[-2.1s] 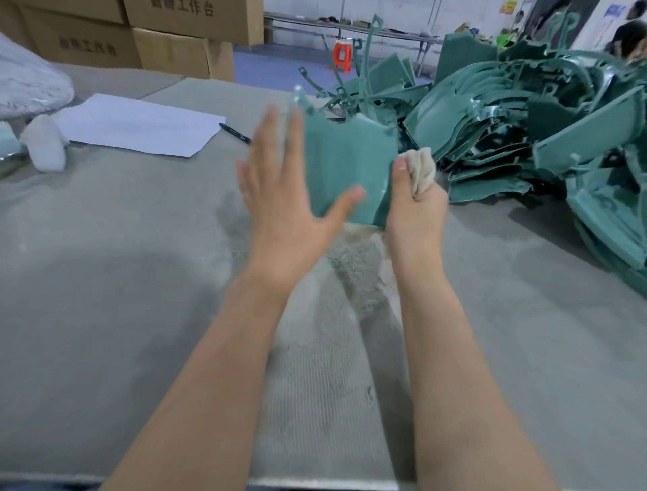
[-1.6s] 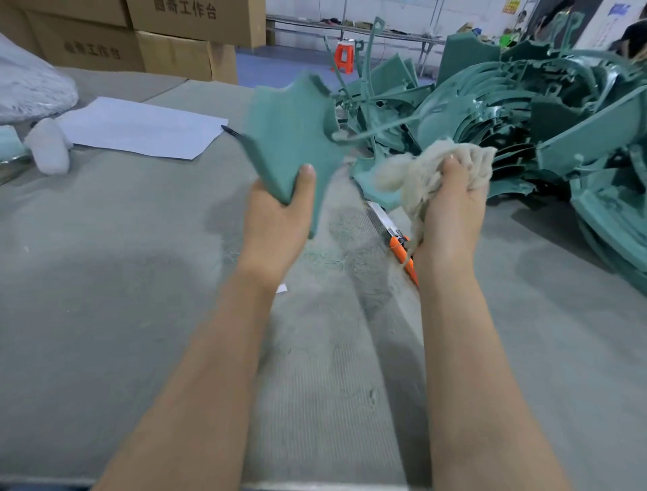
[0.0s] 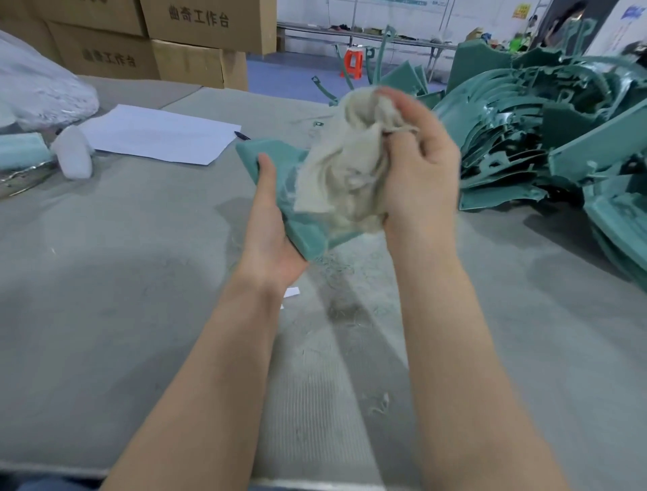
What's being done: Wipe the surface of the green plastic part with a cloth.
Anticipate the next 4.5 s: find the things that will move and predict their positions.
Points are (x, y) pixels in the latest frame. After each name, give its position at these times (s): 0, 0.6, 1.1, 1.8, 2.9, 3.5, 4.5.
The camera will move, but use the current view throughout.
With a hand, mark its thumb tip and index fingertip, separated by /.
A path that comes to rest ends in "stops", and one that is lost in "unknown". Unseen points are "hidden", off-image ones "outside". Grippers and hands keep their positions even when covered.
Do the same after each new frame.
green plastic part with long curved arm: (293, 192) (300, 197) (279, 194) (295, 187) (308, 214) (319, 203) (312, 220)
off-white cloth: (349, 162) (330, 131) (324, 183) (359, 158) (451, 208) (481, 183) (497, 221)
left hand: (268, 156)/(329, 158) (259, 154)/(322, 151) (245, 168)/(282, 167) (271, 172)/(289, 163) (304, 222)/(303, 203) (310, 215)/(315, 190) (300, 220)/(303, 206)
right hand: (387, 142)/(373, 99) (317, 159)/(312, 124) (332, 222)/(311, 199) (384, 204)/(369, 170) (489, 205)/(485, 190) (478, 178)/(464, 182) (528, 217)/(510, 205)

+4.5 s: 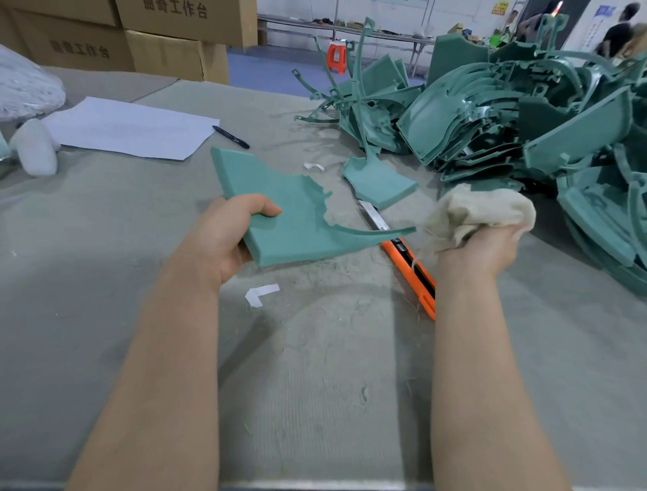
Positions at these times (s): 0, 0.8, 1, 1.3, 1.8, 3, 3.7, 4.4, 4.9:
green plastic part with long curved arm: (290, 215) (282, 208) (276, 199) (294, 203) (263, 143) (310, 173) (250, 145) (258, 145) (238, 138)
off-white cloth: (475, 213) (443, 197) (434, 193) (421, 187) (317, 203) (370, 191) (279, 221) (310, 200) (313, 166)
left hand: (278, 214)/(281, 201) (267, 204)/(274, 189) (260, 196)/(261, 180) (277, 203)/(279, 186) (280, 174)/(278, 155) (299, 179)/(301, 169) (243, 160)/(256, 159) (261, 161)/(269, 156) (245, 161)/(269, 152)

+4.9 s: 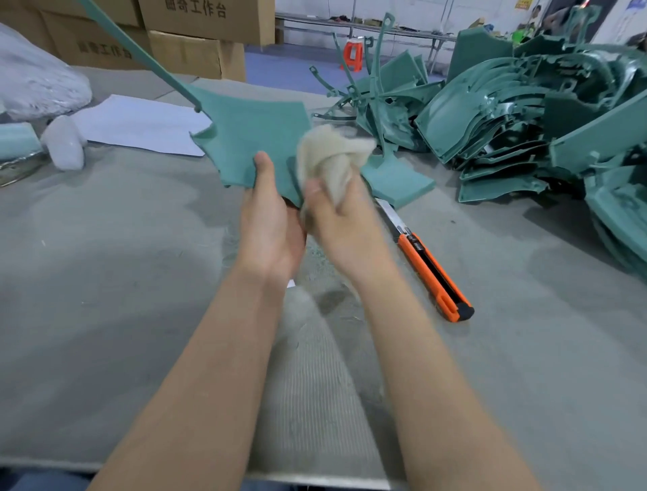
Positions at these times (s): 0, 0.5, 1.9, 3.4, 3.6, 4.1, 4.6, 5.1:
green plastic part with long curved arm: (258, 134) (310, 159) (353, 256) (312, 218) (301, 204) (329, 184) (339, 195) (350, 185)
off-white cloth: (332, 162) (458, 181) (402, 178) (463, 203) (510, 210) (383, 167) (395, 179) (403, 180)
left hand: (264, 156)/(288, 148) (308, 166)/(315, 159) (330, 205)/(356, 214) (293, 213)/(300, 199) (290, 207)/(297, 188) (330, 209)/(330, 187) (330, 206)/(337, 190) (355, 198)/(361, 189)
right hand: (312, 182)/(315, 169) (452, 175)/(445, 176) (406, 179)/(389, 182) (493, 181)/(465, 186) (536, 204)/(521, 205) (385, 172)/(383, 180) (409, 167)/(397, 205) (410, 169)/(393, 201)

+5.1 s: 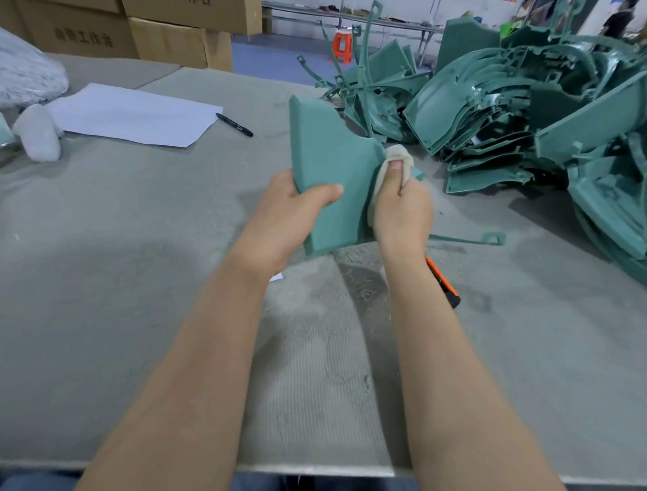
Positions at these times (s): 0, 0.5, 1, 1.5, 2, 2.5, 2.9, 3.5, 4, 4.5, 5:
green plastic part with long curved arm: (337, 174) (317, 168) (313, 168) (315, 174) (261, 127) (361, 159) (338, 173) (294, 149) (311, 168) (278, 150) (244, 139)
off-white cloth: (391, 170) (348, 111) (376, 141) (342, 124) (353, 184) (423, 162) (427, 174) (328, 201) (383, 187) (313, 197) (344, 201)
left hand: (342, 188)/(349, 178) (334, 191)/(342, 201) (333, 192)/(338, 183) (336, 189)/(352, 188) (261, 146)/(257, 128) (340, 133)/(370, 146) (313, 172)/(325, 167) (279, 152)/(285, 145) (292, 164)/(300, 159) (272, 161)/(279, 154) (232, 148)/(233, 137)
right hand: (398, 158)/(381, 191) (346, 149)/(335, 133) (389, 148)/(399, 93) (335, 154)/(334, 113) (364, 182)/(362, 168) (414, 159)/(402, 162) (450, 153)/(429, 161) (344, 155)/(305, 172) (415, 155)/(385, 168) (321, 165)/(299, 186) (359, 169)/(348, 175)

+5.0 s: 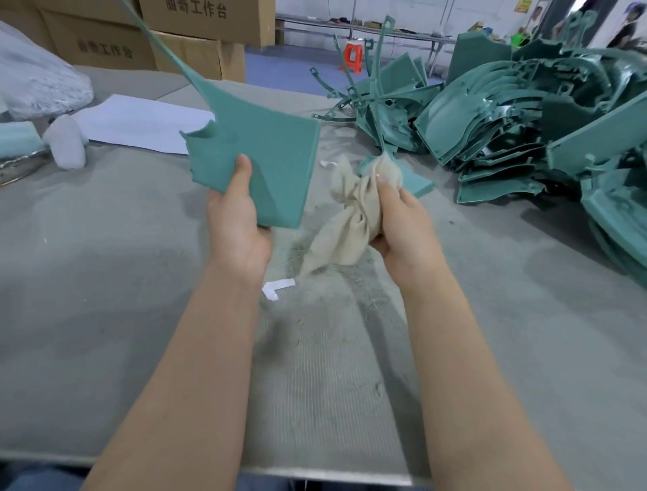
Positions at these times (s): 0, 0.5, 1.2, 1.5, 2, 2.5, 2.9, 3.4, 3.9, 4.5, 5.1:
green plastic part with long curved arm: (261, 150) (315, 157) (324, 152) (324, 150) (353, 164) (317, 149) (273, 135) (277, 140) (346, 159) (332, 163) (331, 136)
off-white cloth: (356, 211) (357, 152) (397, 195) (365, 183) (393, 208) (349, 197) (304, 214) (337, 190) (421, 176) (413, 179) (385, 180)
left hand: (250, 159)/(251, 149) (305, 160)/(321, 153) (298, 154)/(314, 145) (301, 156)/(317, 146) (331, 171)/(348, 166) (292, 155)/(303, 149) (247, 154)/(262, 153) (260, 157)/(280, 147) (322, 152)/(331, 149) (312, 178)/(314, 167) (318, 170)/(321, 162)
right hand: (371, 180)/(360, 185) (355, 187)/(351, 166) (401, 188)/(419, 171) (355, 177)/(357, 157) (417, 168)/(392, 188) (346, 177)/(334, 186) (283, 216)/(283, 227) (327, 185)/(320, 180) (409, 170)/(402, 183) (412, 156)/(395, 168) (362, 172)/(355, 180)

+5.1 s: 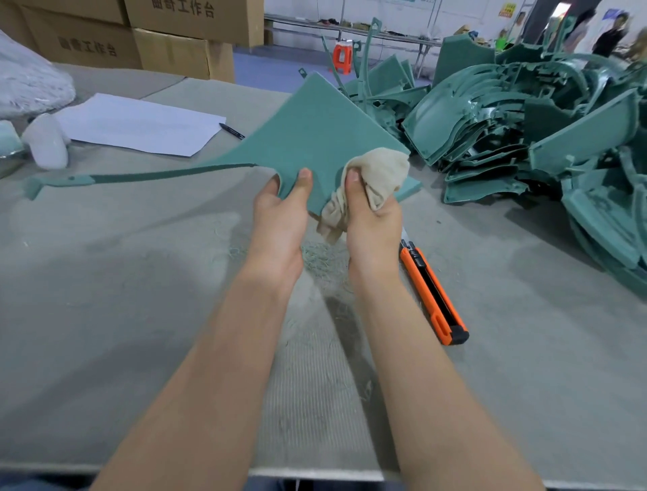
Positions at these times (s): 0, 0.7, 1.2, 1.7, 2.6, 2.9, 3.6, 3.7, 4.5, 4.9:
green plastic part with long curved arm: (318, 137) (320, 164) (319, 165) (317, 166) (330, 131) (273, 158) (297, 160) (293, 160) (325, 213) (306, 217)
off-white cloth: (372, 180) (442, 182) (230, 188) (378, 136) (370, 192) (346, 200) (374, 188) (361, 187) (457, 191) (440, 212)
left hand: (306, 170)/(309, 163) (299, 184)/(303, 183) unknown
right hand: (349, 172)/(342, 180) (446, 170)/(442, 169) (251, 230)/(237, 199) (380, 179)/(378, 147) (371, 178)/(369, 174) (350, 177)/(346, 181) (373, 174)/(370, 169) (359, 172)/(355, 170) (453, 178)/(453, 172) (469, 186)/(447, 195)

